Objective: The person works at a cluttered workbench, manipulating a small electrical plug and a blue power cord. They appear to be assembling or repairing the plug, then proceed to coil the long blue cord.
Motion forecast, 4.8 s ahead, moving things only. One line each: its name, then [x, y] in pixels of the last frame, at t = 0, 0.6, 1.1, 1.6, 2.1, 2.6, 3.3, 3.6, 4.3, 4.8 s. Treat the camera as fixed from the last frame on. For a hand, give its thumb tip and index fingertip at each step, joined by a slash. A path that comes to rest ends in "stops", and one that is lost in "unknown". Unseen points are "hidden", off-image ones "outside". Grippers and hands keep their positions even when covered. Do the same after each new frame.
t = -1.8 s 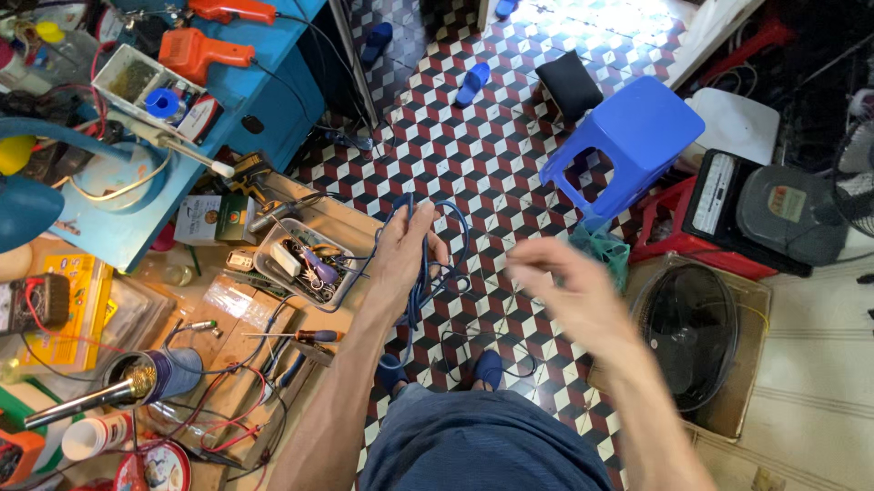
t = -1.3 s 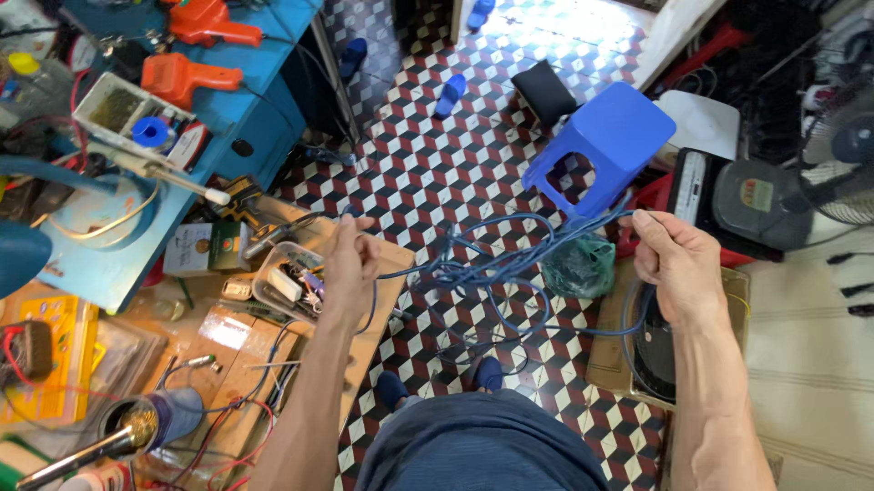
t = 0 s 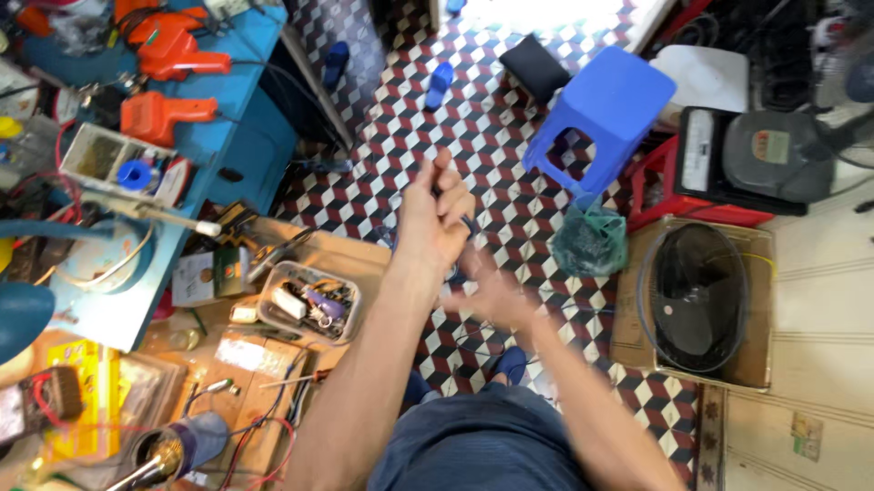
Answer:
long blue power cord: [462, 239] [490, 263] [447, 226] [439, 220] [423, 244] [390, 236] [386, 234] [406, 225] [415, 216] [413, 211]
left hand: [399, 162]/[418, 163] [263, 217]/[282, 207] [401, 281]/[416, 284] [421, 231]/[435, 226] [413, 261]/[412, 250] [405, 266]/[402, 255] [389, 249]/[386, 249] [386, 246]/[395, 250] [398, 232]/[398, 238] [360, 210]/[373, 217]
right hand: [479, 280]/[488, 247] [538, 267]/[533, 272] [506, 221]/[498, 224] [492, 275]/[492, 267] [538, 194]/[564, 171] [416, 230]/[423, 234] [411, 242]/[415, 248] [435, 214]/[437, 216] [510, 232]/[492, 256] [433, 265]/[427, 266]

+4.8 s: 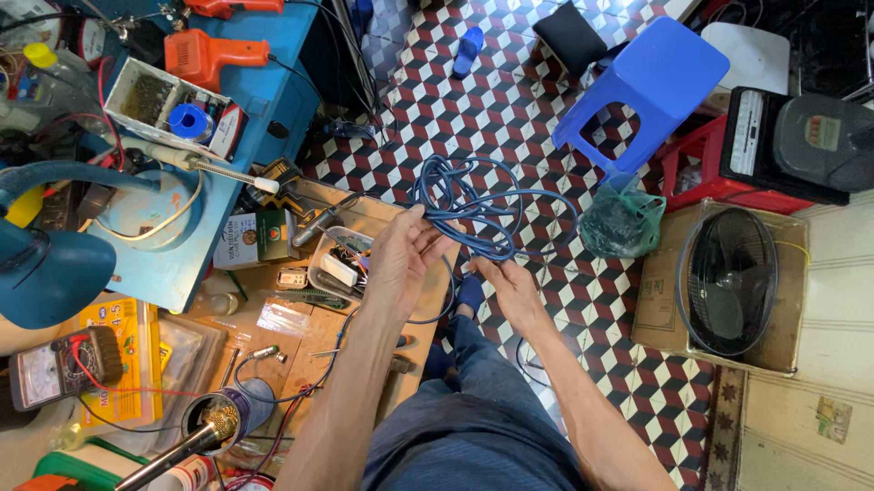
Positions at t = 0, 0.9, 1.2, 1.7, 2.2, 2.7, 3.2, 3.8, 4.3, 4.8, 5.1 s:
long blue power cord: [467, 207] [465, 206] [476, 220] [460, 225] [469, 222] [453, 216] [493, 219] [494, 226] [516, 229] [484, 215] [505, 192]
left hand: [416, 209]/[428, 216] [467, 218]/[472, 210] [457, 220]/[471, 218] [464, 225]/[469, 235] [458, 235]/[464, 230] [460, 246]/[468, 235] [454, 267]/[463, 254] [532, 262]/[518, 250] [520, 268]/[526, 272] [468, 186]/[484, 193] [469, 213]/[482, 208]
right hand: [483, 263]/[474, 263] [543, 300]/[535, 297] [523, 307]/[515, 308] [524, 339]/[517, 344] [534, 246]/[541, 251] [487, 189]/[494, 211] [537, 196]/[551, 201] [537, 217]/[546, 203] [561, 191]/[577, 177] [511, 260]/[520, 226] [538, 208]/[533, 201]

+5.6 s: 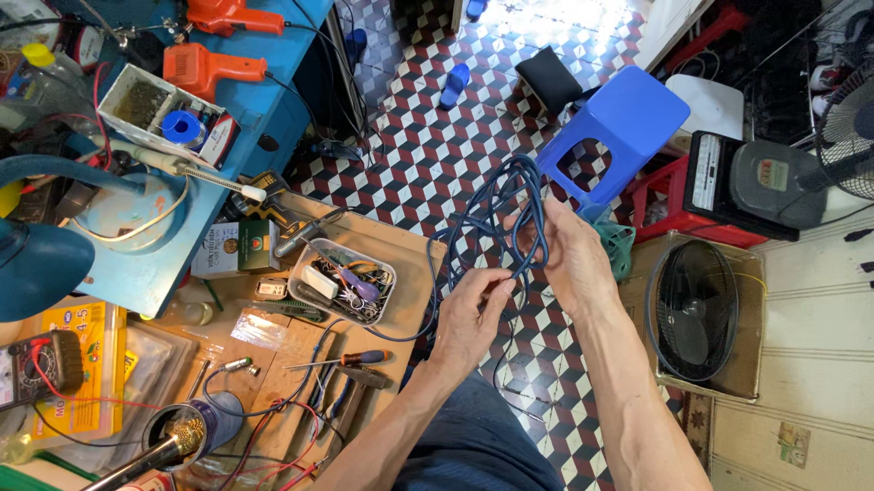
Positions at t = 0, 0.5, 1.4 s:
long blue power cord: [505, 218] [517, 237] [492, 244]
left hand: [512, 286]/[509, 273] [506, 256]/[514, 260] [493, 271]/[487, 277]
right hand: [552, 203]/[531, 207] [517, 263]/[527, 240] [524, 190]/[508, 203]

